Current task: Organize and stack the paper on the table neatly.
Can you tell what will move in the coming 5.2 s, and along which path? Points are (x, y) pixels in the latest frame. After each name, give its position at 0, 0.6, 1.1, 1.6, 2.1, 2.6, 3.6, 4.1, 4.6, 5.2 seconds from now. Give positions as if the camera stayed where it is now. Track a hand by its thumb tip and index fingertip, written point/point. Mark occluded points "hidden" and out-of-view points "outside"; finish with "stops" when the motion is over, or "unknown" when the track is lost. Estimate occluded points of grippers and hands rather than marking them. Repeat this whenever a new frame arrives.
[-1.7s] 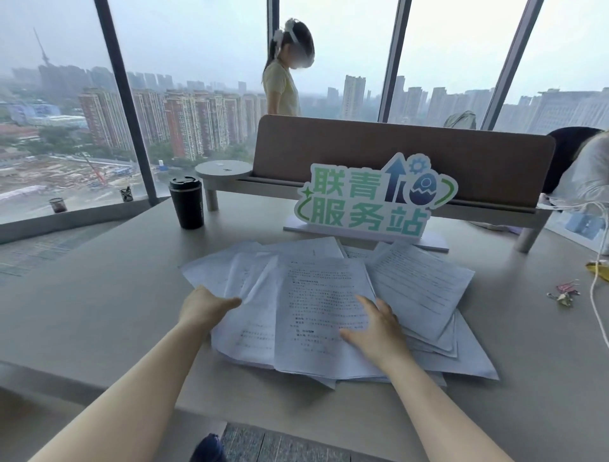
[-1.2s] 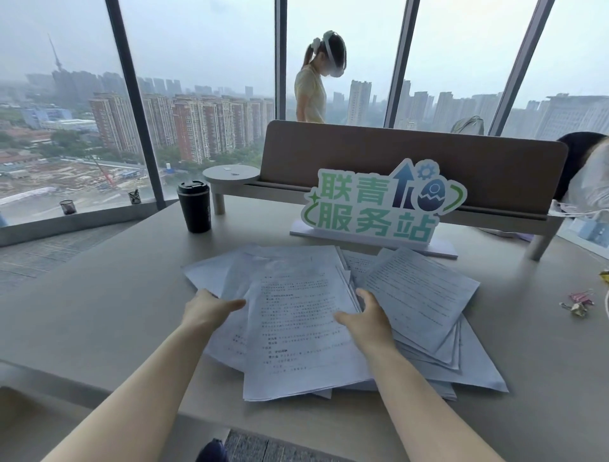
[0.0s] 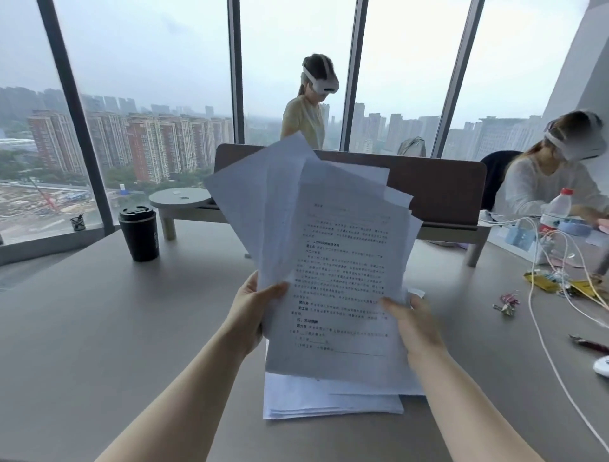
stack of printed white paper: (333, 271) (319, 337) (315, 341) (310, 343) (302, 345) (300, 341) (302, 310) (300, 276) (318, 249) (315, 278)
left hand: (291, 291)/(286, 277) (265, 314)/(257, 326) (229, 290)/(229, 295) (230, 253)/(249, 249) (243, 349)/(220, 345) (256, 353)/(254, 323) (240, 329)/(218, 334) (260, 286)/(254, 274) (278, 261)/(273, 250) (288, 277)/(280, 270)
right hand: (378, 302)/(382, 294) (352, 330)/(395, 323) (336, 348)/(374, 318) (340, 353)/(364, 328) (351, 315)/(366, 330) (340, 329)/(351, 332) (336, 323)/(332, 306) (344, 315)/(341, 293) (367, 239)/(372, 230) (348, 269)/(349, 253)

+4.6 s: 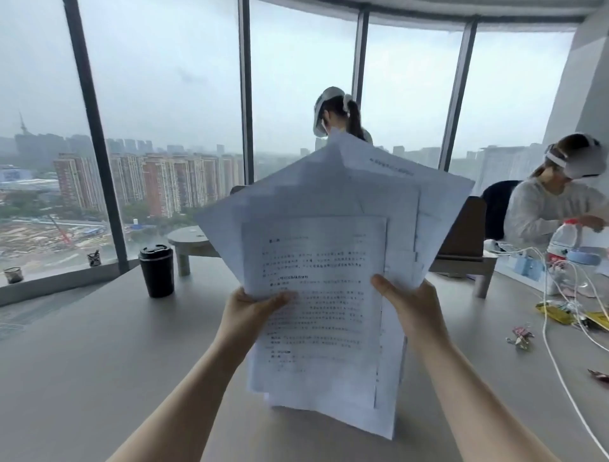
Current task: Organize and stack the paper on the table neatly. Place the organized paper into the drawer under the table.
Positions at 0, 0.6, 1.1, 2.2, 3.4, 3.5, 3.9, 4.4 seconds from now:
stack of printed white paper: (328, 286) (327, 314) (324, 318) (309, 330) (299, 347) (298, 345) (272, 345) (13, 408)
left hand: (291, 298)/(286, 287) (300, 313)/(292, 306) (296, 322)/(286, 309) (239, 324)/(235, 304) (247, 346)/(243, 339) (251, 350)/(245, 336) (222, 355)/(220, 352) outside
right hand: (374, 276)/(378, 267) (357, 305)/(357, 290) (348, 318)/(346, 312) (379, 297)/(377, 294) (346, 355)/(347, 343) (336, 361)/(339, 345) (325, 367)/(324, 361) (165, 367)/(168, 368)

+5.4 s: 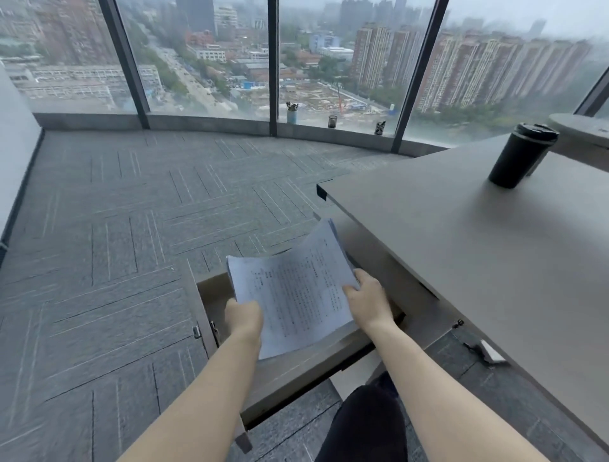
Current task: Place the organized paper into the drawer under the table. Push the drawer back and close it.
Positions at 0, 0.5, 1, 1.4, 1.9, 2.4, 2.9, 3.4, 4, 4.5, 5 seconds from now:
stack of printed white paper: (295, 293) (286, 306) (286, 307) (286, 341) (286, 341) (286, 341) (286, 341) (286, 341) (286, 341) hidden hidden
beige cabinet drawer: (295, 329) (295, 329) (295, 329) (295, 329) (295, 329) (295, 311) (310, 303) (319, 294) (332, 287) (338, 280) (342, 272)
right hand: (349, 286)/(337, 281) (345, 296)/(332, 293) (341, 298)/(350, 276) (293, 310)/(289, 303) (221, 395)/(237, 368) (219, 417)/(234, 386) (269, 386)/(280, 372) (316, 365)/(328, 364) (363, 338)/(403, 333) (385, 325)/(419, 320) (396, 315)/(418, 318)

